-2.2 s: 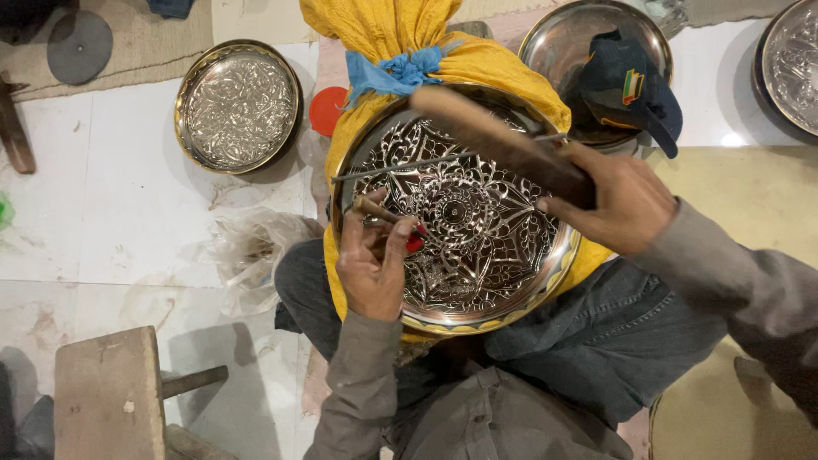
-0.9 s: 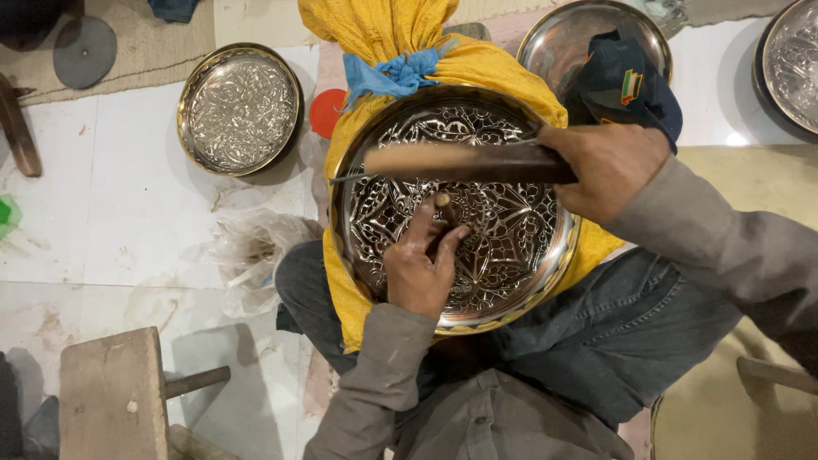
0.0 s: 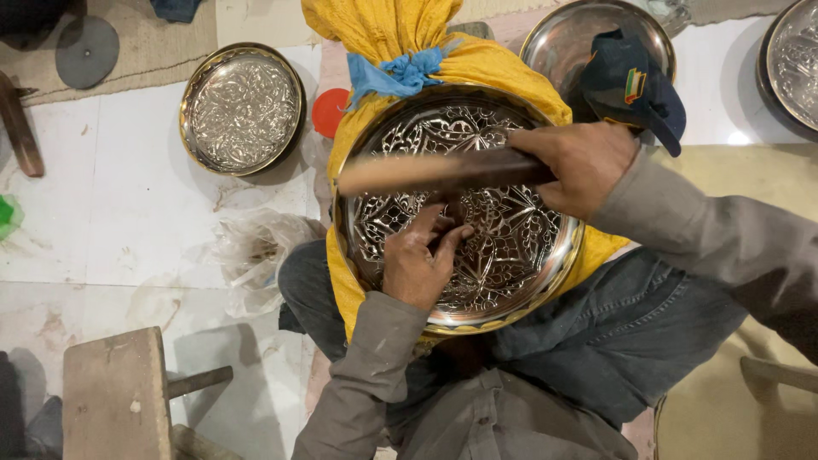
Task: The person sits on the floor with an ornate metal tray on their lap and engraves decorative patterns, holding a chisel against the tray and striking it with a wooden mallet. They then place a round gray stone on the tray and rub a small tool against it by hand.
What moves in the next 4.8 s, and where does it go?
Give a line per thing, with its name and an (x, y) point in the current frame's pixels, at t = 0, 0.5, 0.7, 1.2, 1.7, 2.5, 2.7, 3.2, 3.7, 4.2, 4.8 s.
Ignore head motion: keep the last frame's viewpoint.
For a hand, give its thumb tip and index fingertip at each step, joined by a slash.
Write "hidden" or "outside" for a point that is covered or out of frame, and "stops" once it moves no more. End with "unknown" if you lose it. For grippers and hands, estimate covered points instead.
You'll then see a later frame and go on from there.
wooden mallet stick: (450, 171) (458, 143) (458, 172) (466, 168) (471, 168) (486, 163) (485, 176) (485, 177) (491, 177) (496, 173) (580, 112)
small metal chisel: (454, 211) (460, 206) (463, 210) (468, 207) (470, 209) (474, 205) (475, 211) (478, 213) (482, 214) stops
left hand: (463, 228)/(455, 203) (460, 231)/(459, 193) (462, 227)/(461, 197) (469, 226)/(459, 189) (474, 227)/(467, 192) (475, 231)/(472, 192) (478, 231)/(473, 196) (476, 234)/(476, 207) (478, 235)/(485, 204) (474, 235)/(495, 192) (475, 240)/(500, 195)
right hand: (538, 182)/(511, 152) (534, 184)/(524, 151) (543, 188)/(517, 148) (545, 190)/(528, 154) (548, 197)/(535, 160) (555, 203)/(546, 170) (561, 212)/(546, 178) (556, 216)/(543, 181) (561, 219)/(555, 190) (555, 217)/(553, 188) (544, 201)/(557, 193)

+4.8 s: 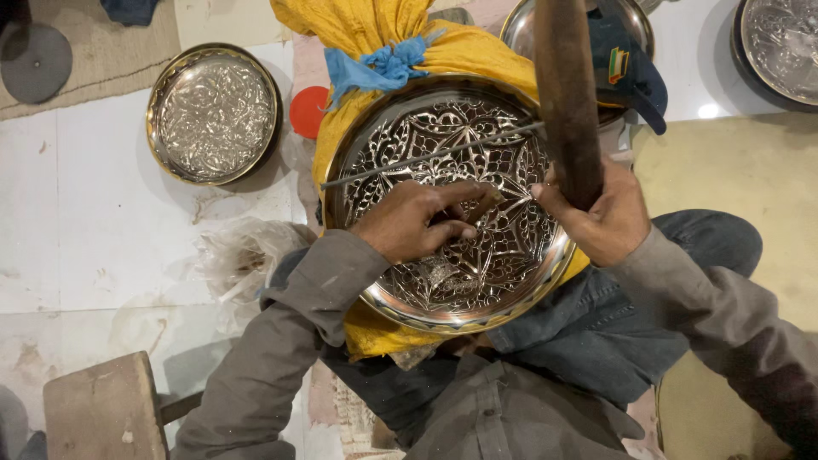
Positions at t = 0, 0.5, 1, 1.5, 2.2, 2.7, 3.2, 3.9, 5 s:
wooden mallet stick: (569, 96) (558, 105) (502, 152) (508, 156) (505, 183) (635, 112) (524, 158) (464, 131) (480, 109)
small metal chisel: (482, 208) (482, 209) (481, 210) (480, 214) (477, 213) (442, 188) (452, 197) (456, 198) (465, 191)
left hand: (471, 235)/(493, 186) (467, 236)/(490, 191) (465, 240)/(488, 193) (462, 240)/(491, 198) (471, 237)/(489, 197) (455, 220)/(454, 168) (468, 218)/(456, 178) (472, 213)/(453, 185) (476, 216)/(467, 174)
right hand: (537, 190)/(550, 181) (540, 196)/(551, 173) (545, 209)/(552, 189) (552, 216)/(551, 183) (575, 237)/(579, 198) (590, 211)/(619, 170) (581, 222)/(582, 154) (563, 179)/(520, 103) (573, 167)/(535, 87)

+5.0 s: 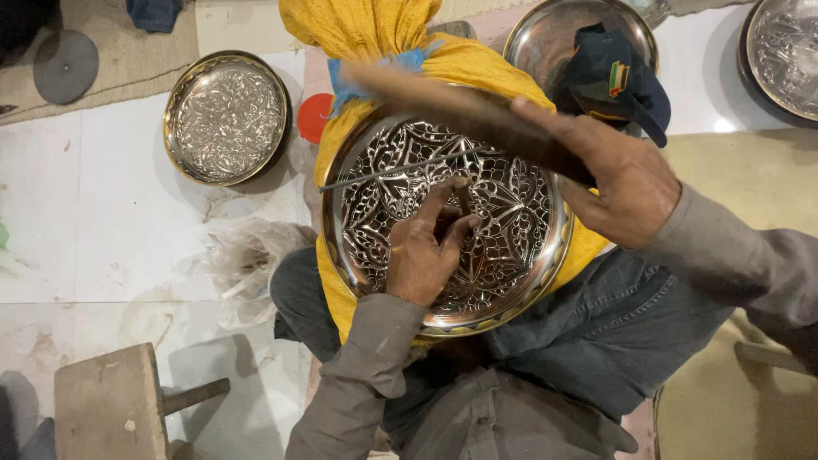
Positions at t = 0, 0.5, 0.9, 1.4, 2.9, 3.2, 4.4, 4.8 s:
wooden mallet stick: (476, 119) (479, 118) (470, 167) (481, 142) (522, 132) (505, 126) (493, 160) (552, 124)
small metal chisel: (463, 198) (468, 197) (469, 202) (473, 195) (477, 202) (470, 201) (478, 203) (482, 202)
left hand: (473, 222)/(465, 181) (471, 222)/(468, 182) (468, 214)/(469, 180) (472, 218)/(474, 173) (478, 225)/(476, 181) (466, 224)/(471, 180) (477, 225)/(474, 182) (474, 228)/(485, 182)
right hand: (565, 177)/(527, 99) (565, 181)/(535, 98) (576, 196)/(513, 141) (565, 197)/(523, 135) (585, 209)/(577, 130) (574, 199)/(563, 116) (579, 218)/(537, 154) (569, 206)/(579, 117)

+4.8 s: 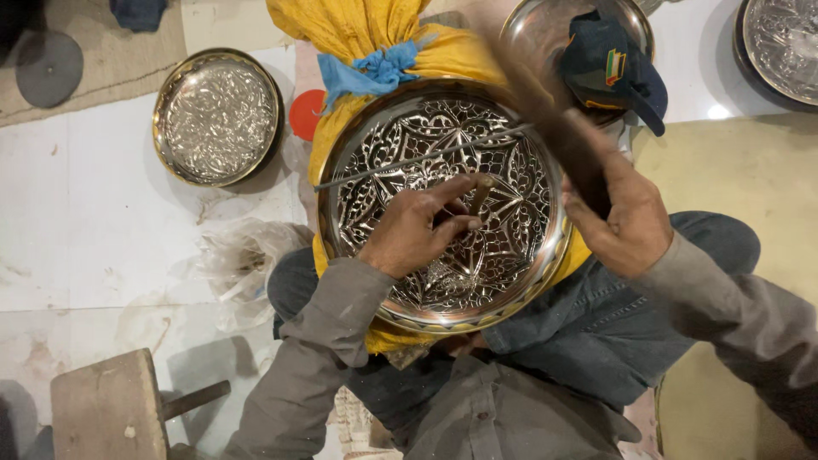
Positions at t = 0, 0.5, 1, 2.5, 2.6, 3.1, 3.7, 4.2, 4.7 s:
wooden mallet stick: (550, 115) (553, 118) (590, 152) (553, 201) (626, 184) (614, 188) (567, 210) (648, 154) (592, 131)
small metal chisel: (479, 197) (483, 198) (465, 186) (511, 215) (513, 215) (514, 216) (516, 216) (476, 175) (485, 185)
left hand: (472, 224)/(483, 176) (476, 226)/(490, 177) (473, 218)/(482, 164) (495, 234)/(525, 199) (488, 234)/(528, 202) (497, 236)/(528, 204) (498, 238)/(522, 204) (483, 208)/(486, 154) (498, 211)/(493, 168)
right hand: (568, 198)/(577, 107) (572, 206)/(581, 119) (590, 241)/(616, 197) (588, 274)/(598, 211) (596, 264)/(645, 194) (593, 269)/(631, 201) (597, 287)/(610, 225) (605, 247)/(638, 220) (589, 205)/(620, 160)

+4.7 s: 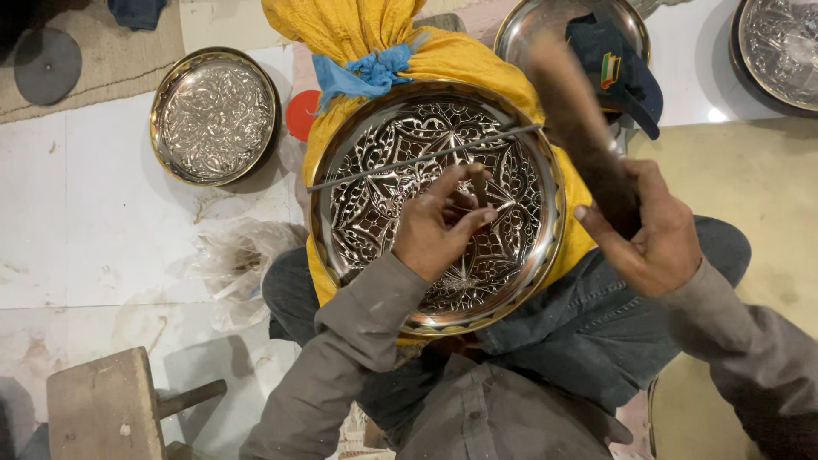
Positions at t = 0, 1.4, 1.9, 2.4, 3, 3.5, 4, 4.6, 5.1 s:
wooden mallet stick: (585, 134) (480, 100) (486, 107) (492, 136) (589, 64) (595, 72) (606, 76) (533, 161) (543, 163)
small metal chisel: (479, 187) (482, 183) (487, 182) (493, 181) (500, 181) (504, 183) (509, 184) (510, 193) (515, 194)
left hand: (492, 213)/(487, 170) (491, 208)/(478, 168) (495, 205)/(486, 167) (498, 204)/(486, 166) (499, 211)/(496, 166) (505, 213)/(501, 168) (501, 218)/(506, 173) (508, 219)/(498, 201) (507, 218)/(518, 176)
right hand: (582, 208)/(613, 164) (540, 145)/(536, 112) (552, 150)/(536, 120) (575, 156)/(559, 131) (555, 142)/(563, 130) (564, 154)/(573, 146) (572, 157)/(582, 149) (599, 193)/(587, 157) (600, 204)/(599, 178)

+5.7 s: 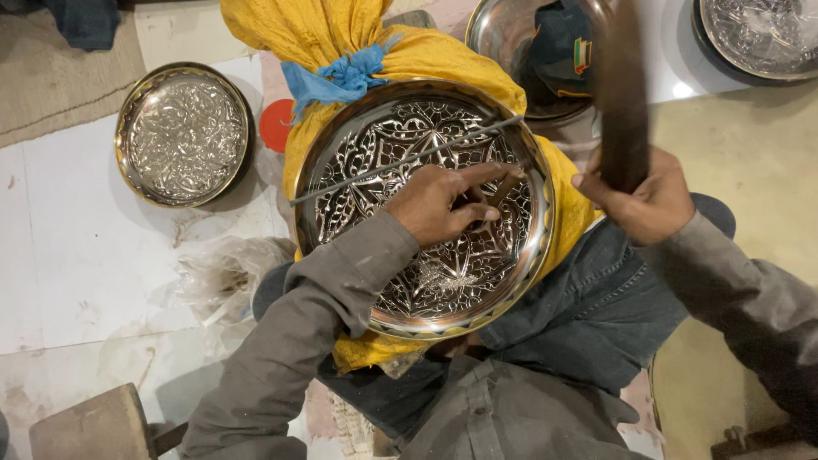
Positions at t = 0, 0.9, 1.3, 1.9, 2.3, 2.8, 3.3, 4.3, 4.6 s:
wooden mallet stick: (622, 92) (534, 128) (529, 128) (606, 94) (579, 112) (611, 98) (632, 111) (600, 164) (566, 194)
left hand: (492, 218)/(510, 169) (488, 212)/(485, 162) (485, 216)/(493, 168) (489, 212)/(499, 161) (488, 215)/(501, 168) (488, 218)/(510, 169) (485, 217)/(514, 171) (491, 220)/(529, 174) (489, 224)/(512, 182)
right hand: (581, 178)/(594, 176) (571, 197)/(585, 160) (573, 185)/(583, 162) (572, 179)/(582, 164) (574, 193)/(582, 168) (579, 197)/(587, 188) (586, 205)/(596, 197) (605, 230)/(615, 197) (602, 246)/(609, 224)

